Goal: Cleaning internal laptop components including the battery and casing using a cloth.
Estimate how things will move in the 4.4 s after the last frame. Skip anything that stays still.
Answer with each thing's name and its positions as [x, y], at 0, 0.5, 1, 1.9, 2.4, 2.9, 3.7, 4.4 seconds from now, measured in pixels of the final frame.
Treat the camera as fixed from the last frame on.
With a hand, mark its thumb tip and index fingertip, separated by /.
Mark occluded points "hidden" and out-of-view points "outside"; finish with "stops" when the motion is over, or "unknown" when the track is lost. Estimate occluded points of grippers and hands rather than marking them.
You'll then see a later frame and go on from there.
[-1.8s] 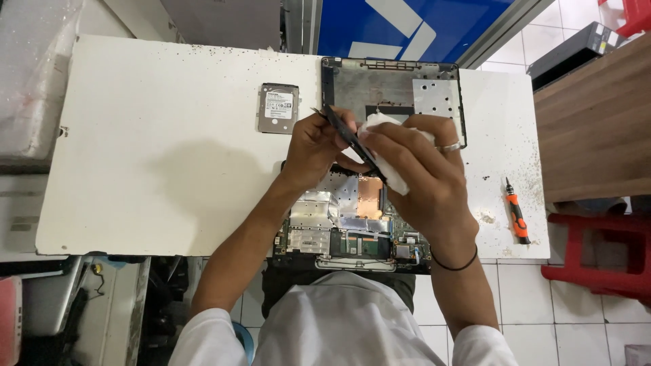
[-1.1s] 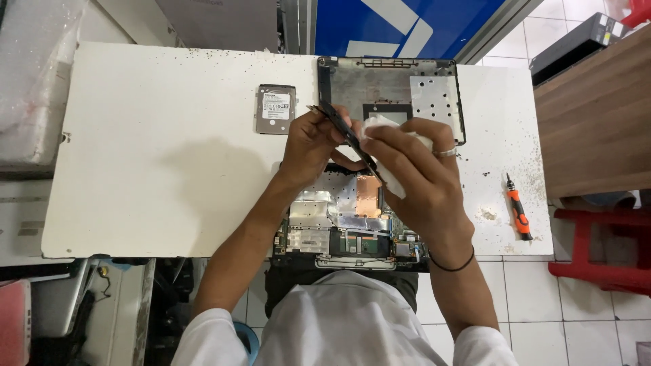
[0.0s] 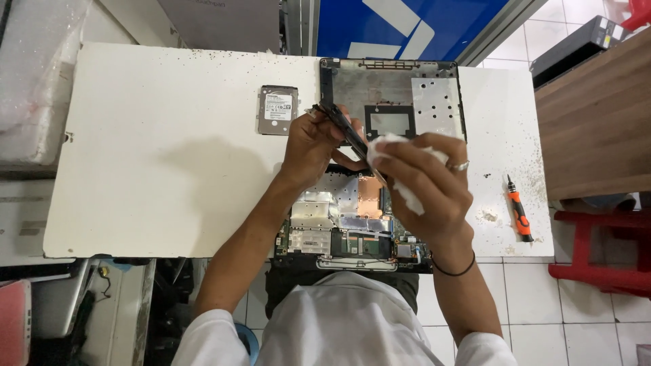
black L-shaped laptop battery: [352, 138] [350, 136] [350, 136] [352, 121] [356, 125] [366, 125] [361, 134] [360, 138]
white cleaning cloth: [399, 171] [395, 182] [395, 188] [375, 145] [390, 152] [383, 168] [384, 169] [395, 171]
left hand: [347, 130]/[346, 131] [340, 126]/[340, 126] [338, 126]/[340, 126] [333, 128]/[317, 124] [326, 134]/[312, 127] [325, 131]/[313, 124] [327, 135]/[319, 118] [342, 138]/[331, 122]
right hand: [380, 159]/[375, 160] [384, 169]/[364, 176] [375, 179]/[365, 185] [363, 128]/[359, 125] [376, 133]/[371, 133] [373, 154]/[361, 154] [379, 156]/[367, 156] [383, 157]/[373, 156]

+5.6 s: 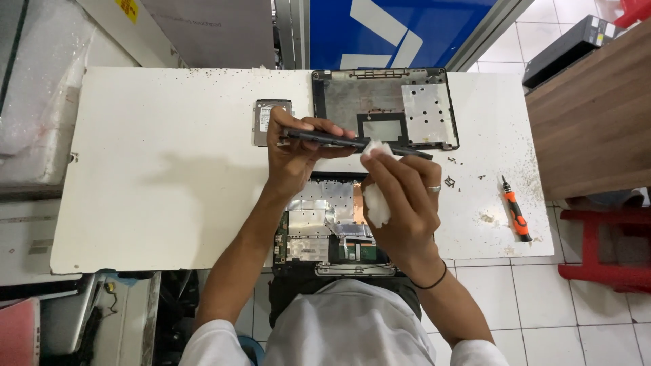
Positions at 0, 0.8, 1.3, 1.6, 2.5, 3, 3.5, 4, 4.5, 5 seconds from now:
black L-shaped laptop battery: [351, 142] [347, 141] [343, 147] [347, 152] [341, 127] [336, 125] [334, 122] [329, 120] [330, 126] [342, 131]
white cleaning cloth: [375, 185] [372, 182] [378, 198] [430, 192] [379, 172] [364, 187] [364, 188] [359, 198] [370, 195] [365, 189]
left hand: [312, 142]/[307, 127] [304, 142]/[296, 128] [299, 145]/[290, 129] [298, 146]/[288, 129] [337, 147]/[314, 116] [321, 144]/[306, 122] [319, 141]/[307, 127] [316, 136]/[302, 126] [313, 138]/[298, 114] [323, 146]/[299, 122]
right hand: [370, 166]/[362, 160] [358, 166]/[353, 164] [375, 173]/[358, 183] [430, 171]/[419, 174] [363, 157]/[360, 144] [359, 170]/[346, 163] [361, 171]/[350, 160] [351, 176]/[342, 170] [359, 169]/[351, 165] [351, 167]/[346, 164]

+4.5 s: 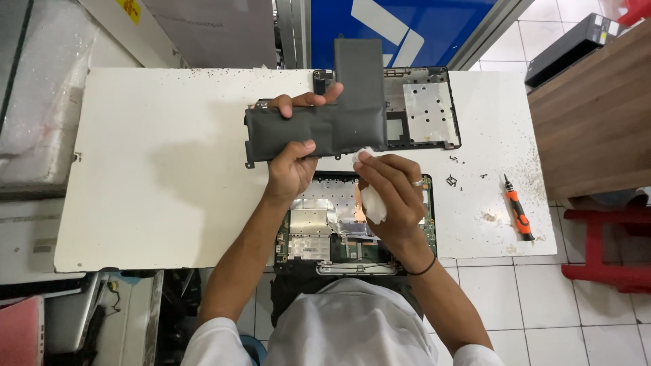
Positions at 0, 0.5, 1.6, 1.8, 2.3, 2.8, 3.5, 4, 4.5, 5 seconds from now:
black L-shaped laptop battery: [332, 124] [343, 129] [339, 126] [335, 124] [333, 121] [338, 123] [331, 124] [331, 136] [341, 143] [340, 143]
white cleaning cloth: [371, 193] [367, 187] [388, 180] [364, 184] [387, 181] [384, 176] [395, 178] [407, 183] [367, 193] [349, 209]
left hand: [315, 136]/[299, 112] [324, 144]/[300, 120] [325, 144]/[294, 121] [320, 140]/[291, 119] [313, 132]/[288, 113] [317, 134]/[292, 115] [312, 143]/[285, 114] [297, 130]/[296, 80] [303, 116]/[321, 85] [306, 114]/[326, 87]
right hand: [360, 167]/[353, 163] [352, 165]/[347, 162] [382, 153]/[381, 146] [358, 163]/[352, 152] [380, 158]/[373, 148] [381, 153]/[373, 139] [390, 156]/[378, 144] [402, 162]/[390, 148] [374, 178]/[359, 165] [345, 183]/[329, 179]

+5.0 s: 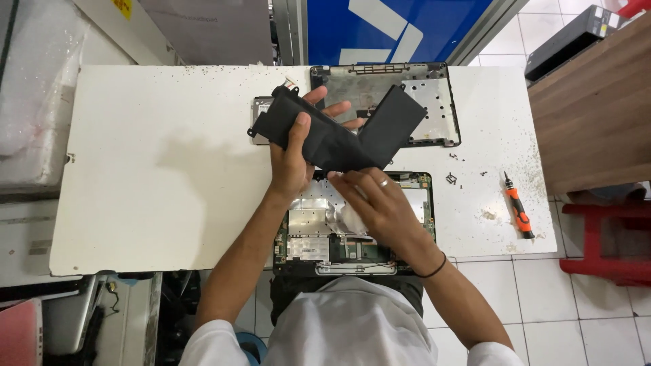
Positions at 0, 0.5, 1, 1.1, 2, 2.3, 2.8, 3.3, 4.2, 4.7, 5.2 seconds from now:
black L-shaped laptop battery: [339, 145] [340, 152] [340, 152] [339, 149] [351, 125] [331, 116] [331, 120] [330, 124] [325, 118] [326, 114] [329, 112]
white cleaning cloth: [348, 211] [372, 181] [418, 144] [428, 136] [432, 120] [359, 183] [381, 163] [393, 128] [358, 179] [355, 197] [346, 192]
left hand: [303, 116]/[324, 88] [311, 119]/[333, 93] [307, 115]/[325, 96] [298, 111]/[318, 102] [347, 136]/[355, 131] [321, 131]/[324, 144] [325, 131]/[326, 158] [326, 130]/[324, 161] [316, 126]/[320, 155] [309, 114]/[311, 130] [306, 108]/[311, 124]
right hand: [344, 185]/[328, 181] [364, 165]/[360, 152] [408, 116]/[409, 110] [411, 108]/[410, 105] [417, 97]/[427, 93] [348, 174]/[342, 161] [377, 148]/[366, 138] [398, 108]/[387, 89] [357, 165]/[346, 155] [342, 183]/[332, 175] [339, 173]/[331, 166]

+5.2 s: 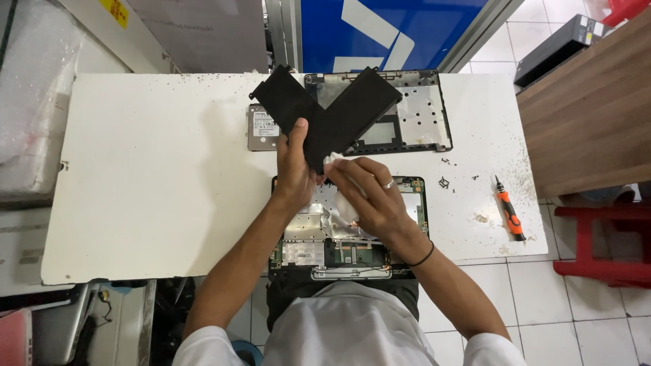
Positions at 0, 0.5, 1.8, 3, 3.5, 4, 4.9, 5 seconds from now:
white cleaning cloth: [343, 197] [347, 195] [347, 190] [377, 189] [377, 184] [380, 172] [370, 162] [385, 154]
left hand: [303, 114]/[307, 131] [306, 119]/[313, 133] [300, 112]/[306, 128] [302, 114]/[309, 126] [314, 122]/[318, 134] [310, 118]/[313, 132] [303, 110]/[306, 125] [305, 115]/[307, 127]
right hand: [336, 178]/[327, 171] [335, 176]/[329, 167] [335, 166]/[328, 159] [362, 162]/[354, 159] [364, 166]/[357, 163] [363, 154]/[357, 150] [358, 147]/[353, 141] [375, 134]/[371, 126]

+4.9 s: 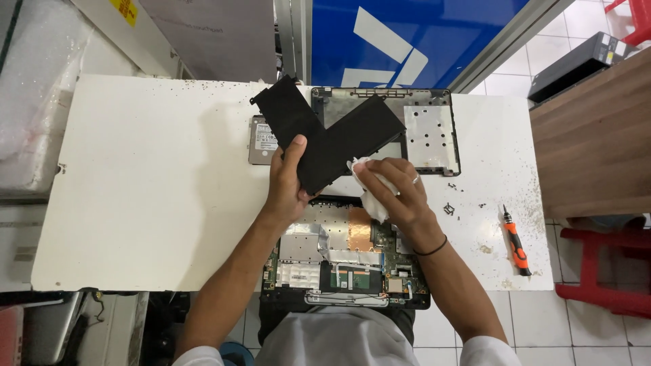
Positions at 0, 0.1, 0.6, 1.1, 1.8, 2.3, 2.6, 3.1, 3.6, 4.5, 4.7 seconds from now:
black L-shaped laptop battery: [324, 137] [325, 139] [331, 140] [334, 146] [323, 153] [323, 150] [310, 145] [321, 139] [321, 143] [318, 136] [314, 132]
white cleaning cloth: [371, 193] [388, 185] [387, 207] [408, 193] [437, 170] [422, 180] [353, 225] [364, 162] [358, 177] [344, 179] [332, 187]
left hand: [304, 134]/[306, 148] [306, 138]/[308, 149] [308, 142]/[313, 154] [313, 145]/[318, 155] [302, 151]/[301, 173] [319, 149]/[317, 167] [333, 154]/[304, 104] [320, 159]/[325, 150] [315, 146]/[336, 137] [304, 140]/[320, 130] [297, 143]/[311, 134]
right hand: [359, 176]/[354, 171] [378, 163]/[374, 156] [373, 188]/[372, 182] [396, 160]/[399, 162] [414, 150]/[409, 149] [380, 164]/[387, 158] [341, 202]/[340, 197] [362, 164]/[357, 158] [363, 177]/[343, 165] [347, 202]/[329, 191] [339, 213]/[318, 203]

